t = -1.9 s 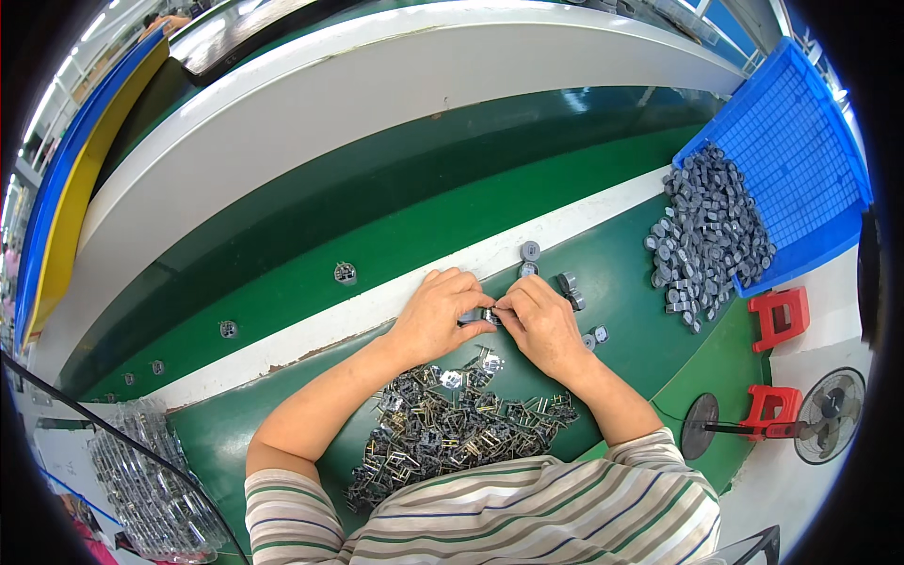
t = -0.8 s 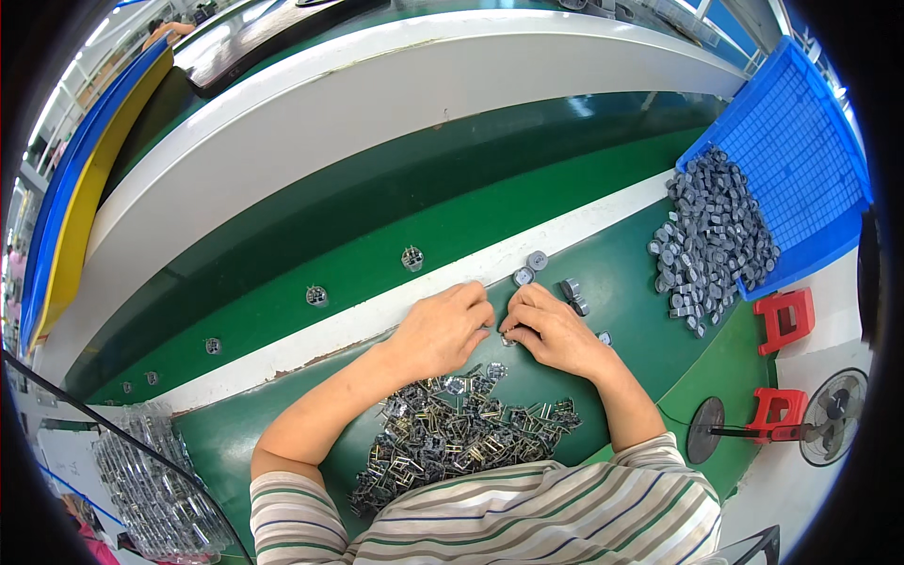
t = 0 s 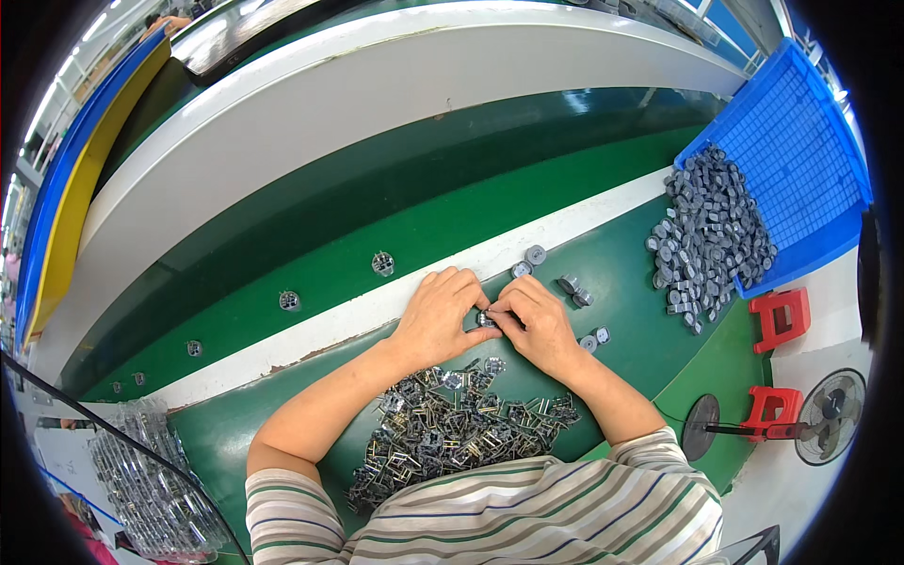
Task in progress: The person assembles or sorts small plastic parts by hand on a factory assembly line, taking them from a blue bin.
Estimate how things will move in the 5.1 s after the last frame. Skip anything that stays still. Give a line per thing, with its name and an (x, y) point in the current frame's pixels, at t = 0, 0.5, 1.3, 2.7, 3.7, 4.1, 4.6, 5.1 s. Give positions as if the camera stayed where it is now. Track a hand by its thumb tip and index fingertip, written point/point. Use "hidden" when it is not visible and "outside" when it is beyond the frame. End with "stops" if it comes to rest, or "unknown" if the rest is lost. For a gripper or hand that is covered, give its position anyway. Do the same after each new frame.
gray plastic cap: (484, 319) (426, 247) (241, 335) stops
gray plastic cap: (535, 254) (531, 254) (499, 300) (489, 309) (488, 315) (489, 301) (410, 246) (342, 277)
gray plastic cap: (521, 270) (519, 274) (480, 303) (468, 314) (464, 320) (460, 322) (455, 324) (476, 331)
pronged metal insert: (486, 318) (426, 247) (240, 334) stops
pronged metal insert: hidden hidden hidden (509, 304) (488, 314) (488, 300) (409, 245) (342, 276)
pronged metal insert: hidden hidden hidden hidden hidden (474, 387) (488, 344) (503, 303)
left hand: (491, 337)/(480, 308) (438, 267)/(423, 246) (487, 318)/(486, 292) (488, 326)/(486, 300) (491, 329)/(487, 303) (494, 320)/(489, 297) (429, 250)/(416, 226) (481, 343)/(486, 326)
right hand: (493, 316)/(498, 307) (522, 286)/(524, 257) (502, 297)/(506, 290) (520, 299)/(523, 296) (495, 309)/(504, 305) (493, 392)/(488, 377) (496, 345)/(500, 343) (504, 315)/(520, 311)

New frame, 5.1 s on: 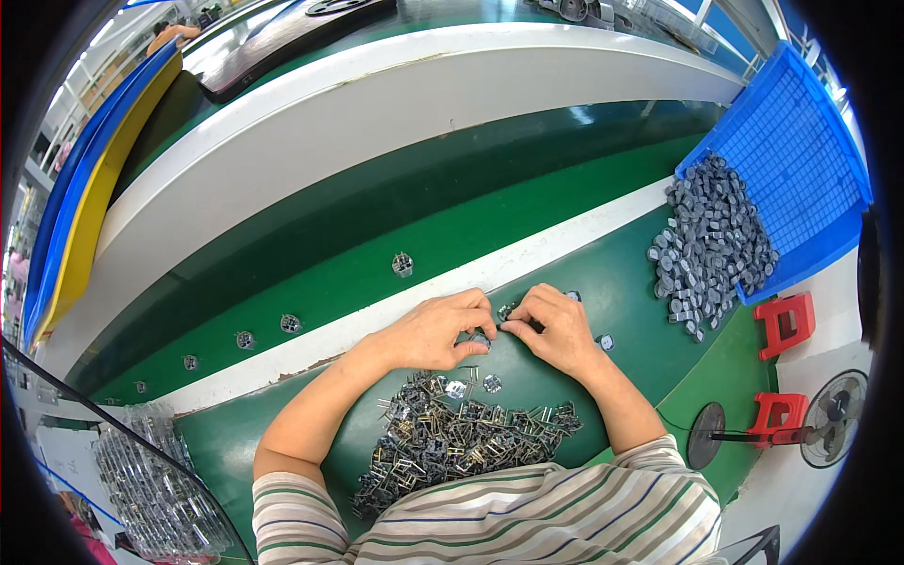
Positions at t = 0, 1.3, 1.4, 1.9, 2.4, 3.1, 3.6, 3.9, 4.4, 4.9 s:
gray plastic cap: (480, 340) (489, 323) (489, 323) (490, 326) (441, 264) (272, 323) stops
gray plastic cap: (572, 297) (572, 297) (572, 297) (572, 297) (572, 297) (572, 297) (511, 335) (509, 321) (500, 319) (499, 324)
gray plastic cap: (576, 319) (576, 319) (576, 319) (576, 319) (576, 319) (528, 320) (493, 320) (487, 319) (482, 321) (479, 324)
pronged metal insert: (506, 312) (491, 324) (491, 324) (489, 326) (440, 263) (272, 321) stops
pronged metal insert: hidden hidden hidden hidden (476, 378) (507, 333) hidden hidden hidden (542, 306)
left hand: (486, 352)/(490, 336) (493, 340)/(487, 310) (494, 342)/(488, 312) (495, 341)/(488, 315) (450, 277)/(439, 259) (473, 307)/(480, 282) (500, 350)/(502, 295) (497, 337)/(496, 310) (494, 334)/(498, 305) (496, 341)/(499, 315)
right hand: (509, 325)/(524, 320) (501, 320)/(508, 315) (500, 322)/(506, 315) (500, 322)/(509, 318) (483, 374)/(483, 363) (510, 343)/(507, 333) (510, 323)/(516, 313) (538, 299)/(541, 286) (509, 324)/(510, 310) (545, 300)/(548, 291)

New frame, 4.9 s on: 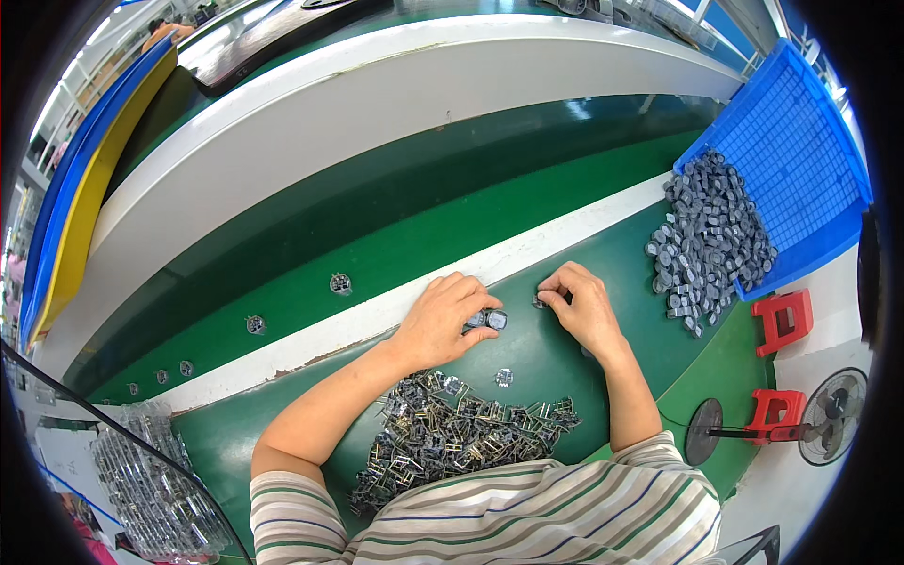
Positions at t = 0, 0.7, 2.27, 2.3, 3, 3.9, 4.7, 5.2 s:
gray plastic cap: (496, 319) (491, 320) (349, 316) stops
gray plastic cap: (476, 319) hidden (487, 316) (489, 316) (491, 321) (411, 279) stops
gray plastic cap: (592, 345) (592, 345) (592, 345) (592, 345) (592, 345) (577, 348) (559, 347) (559, 347)
bunch of gray plastic caps: hidden hidden hidden hidden hidden (696, 314) (674, 305) (661, 314)
pronged metal insert: (540, 301) (490, 318) (349, 314) stops
pronged metal insert: (503, 377) (503, 377) (505, 313) (503, 314) (489, 319) (411, 277) stops
left hand: (493, 337)/(496, 310) (491, 336)/(490, 309) (488, 336)/(496, 298) (490, 335)/(494, 298) (489, 330)/(486, 303) (408, 351)/(406, 312) (418, 356)/(418, 330) (436, 340)/(434, 323)
right hand: (543, 295)/(546, 286) (499, 317)/(513, 314) (509, 308)/(515, 304) (506, 309)/(512, 306) (494, 312)/(502, 305) (579, 356)/(571, 326) (711, 292)/(719, 283) (681, 316)/(689, 300)

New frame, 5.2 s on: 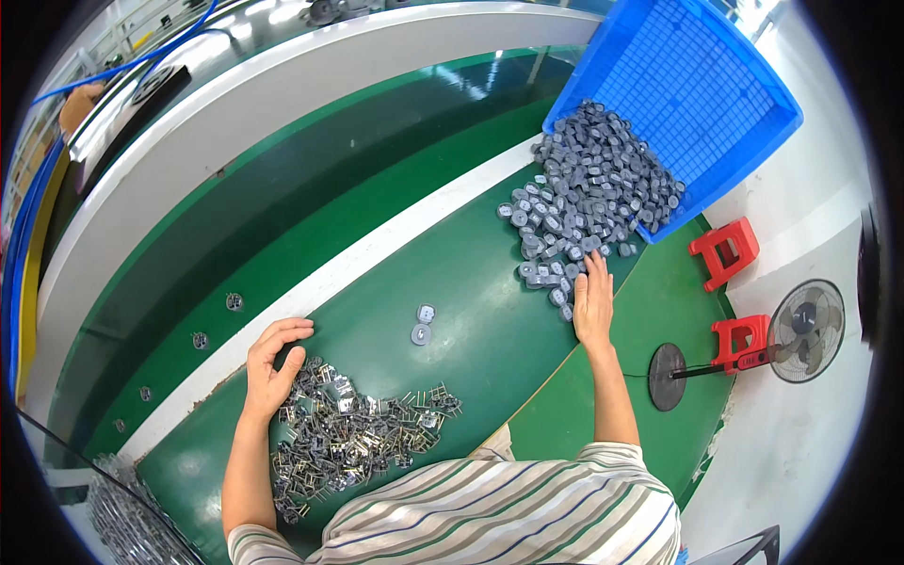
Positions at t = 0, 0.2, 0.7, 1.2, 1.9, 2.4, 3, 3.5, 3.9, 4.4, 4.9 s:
gray plastic cap: (425, 314) (425, 314) (425, 314) (425, 314) (358, 317) (321, 318) (324, 329) stops
gray plastic cap: (421, 333) (421, 333) (421, 333) (421, 333) (326, 317) (321, 312) (325, 328) stops
bunch of gray plastic caps: (554, 278) (541, 290) (493, 290) (448, 298) (432, 306) stops
pronged metal insert: hidden hidden hidden hidden hidden hidden (350, 335) (357, 333) (362, 332) (367, 331) (371, 330)
left hand: (307, 348)/(309, 334) (316, 350)/(316, 336) (318, 354)/(319, 342) (322, 345)/(323, 336) (316, 329)/(324, 302) (332, 317)/(331, 300) (348, 336)/(341, 311) (350, 336)/(341, 314) (356, 340)/(346, 320) (350, 335)/(346, 311) (352, 336)/(344, 308)
right hand: (580, 275)/(588, 257) (566, 284)/(572, 264) (505, 289)/(511, 264) (462, 321)/(475, 268) (368, 328)/(354, 339) (355, 365)/(325, 355) (376, 319)/(374, 313) (374, 349)/(364, 335) (382, 326)/(378, 316) (363, 327)/(355, 316) (362, 313)/(363, 306)

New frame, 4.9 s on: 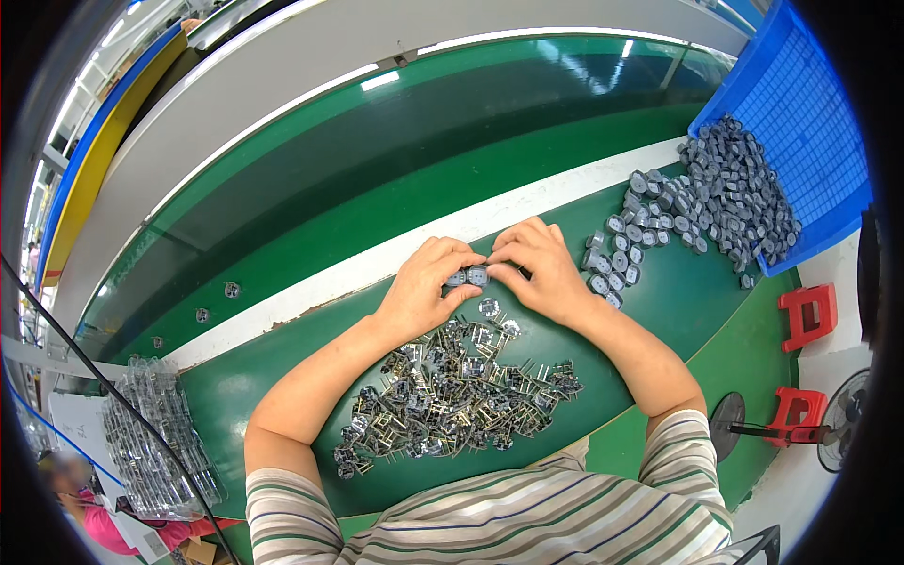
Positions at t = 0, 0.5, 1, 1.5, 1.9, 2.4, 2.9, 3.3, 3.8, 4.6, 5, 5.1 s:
gray plastic cap: (476, 275) (479, 279) (481, 282) (477, 281) (479, 281) (414, 217) (366, 222) stops
gray plastic cap: (456, 278) (457, 280) (459, 285) (454, 285) (447, 293) (438, 306) (438, 306) (438, 306) (438, 306) (438, 306) hidden hidden
gray plastic cap: hidden hidden (577, 230) (577, 230) (577, 230) (535, 244) (493, 257) (483, 262) (477, 259) (479, 269) (483, 278) (483, 280)
gray plastic cap: hidden hidden (573, 251) (573, 251) (573, 251) (570, 230) (471, 264) (460, 259) (453, 258) (449, 274) stops
pronged metal insert: (522, 283) (527, 283) (492, 278) (476, 280) (478, 281) (414, 216) (366, 220) stops
pronged metal insert: hidden hidden hidden hidden hidden (492, 309) (492, 309) (492, 309) (493, 309) (504, 296) (485, 279) (485, 280)
left hand: (478, 291)/(479, 258) (481, 297)/(483, 265) (485, 300)/(479, 272) (486, 300)/(478, 272) (487, 300)/(475, 274) (424, 230)/(408, 212) (471, 285)/(474, 252) (469, 271)/(467, 253) (464, 260)/(465, 236) (476, 286)/(474, 254) (480, 299)/(477, 269) (484, 301)/(481, 268)
right hand: (496, 268)/(500, 261) (531, 259)/(531, 253) (495, 274)/(501, 271) (487, 273)/(497, 266) (489, 277)/(499, 269) (566, 244)/(579, 219) (488, 269)/(488, 245) (487, 272)/(485, 246) (501, 307)/(488, 293) (505, 294)/(498, 287) (486, 270)/(490, 264) (487, 272)/(493, 266)

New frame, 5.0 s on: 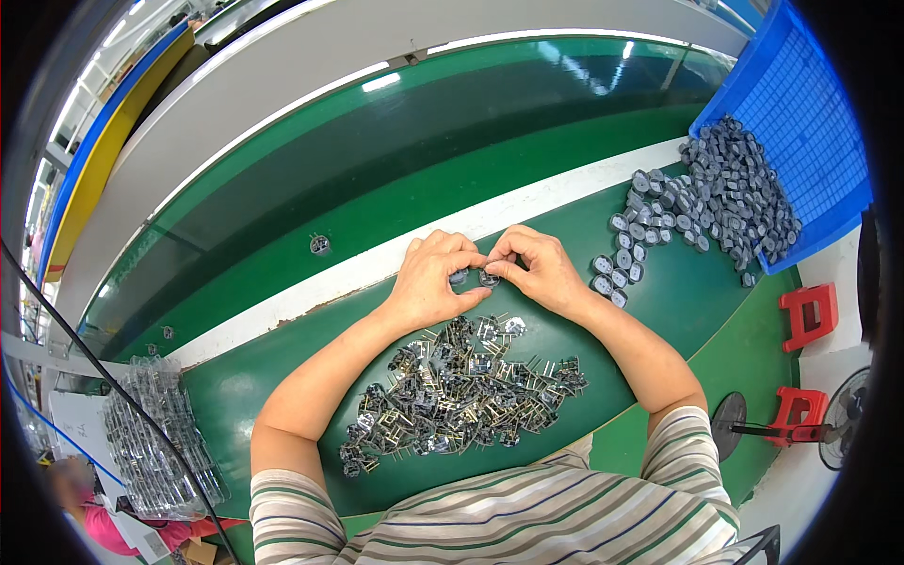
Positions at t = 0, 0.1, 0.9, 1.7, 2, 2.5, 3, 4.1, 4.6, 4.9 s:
gray plastic cap: (489, 275) (489, 277) (482, 279) (492, 279) (489, 280) (488, 281) (481, 281) (370, 215) stops
gray plastic cap: (458, 275) (461, 273) (467, 280) (470, 280) hidden hidden hidden (438, 288) (463, 263) (465, 266)
pronged metal insert: (490, 277) (490, 277) (485, 279) (495, 278) (491, 280) (490, 281) (483, 281) (370, 214) stops
left hand: (485, 296)/(482, 267) (489, 298)/(486, 266) (492, 300)/(480, 271) (492, 300)/(489, 275) (492, 300)/(489, 276) (493, 300)/(490, 278) (493, 299)/(489, 277) (443, 303)/(450, 285) (468, 277)/(478, 259) (479, 283)/(477, 258)
right hand: (492, 267)/(496, 262) (492, 269)/(498, 264) (491, 277)/(500, 268) (500, 266)/(505, 269) (501, 275)/(507, 268) (499, 275)/(506, 273) (500, 278)/(507, 272) (500, 276)/(505, 280) (517, 262)/(534, 263) (514, 268)/(514, 261)

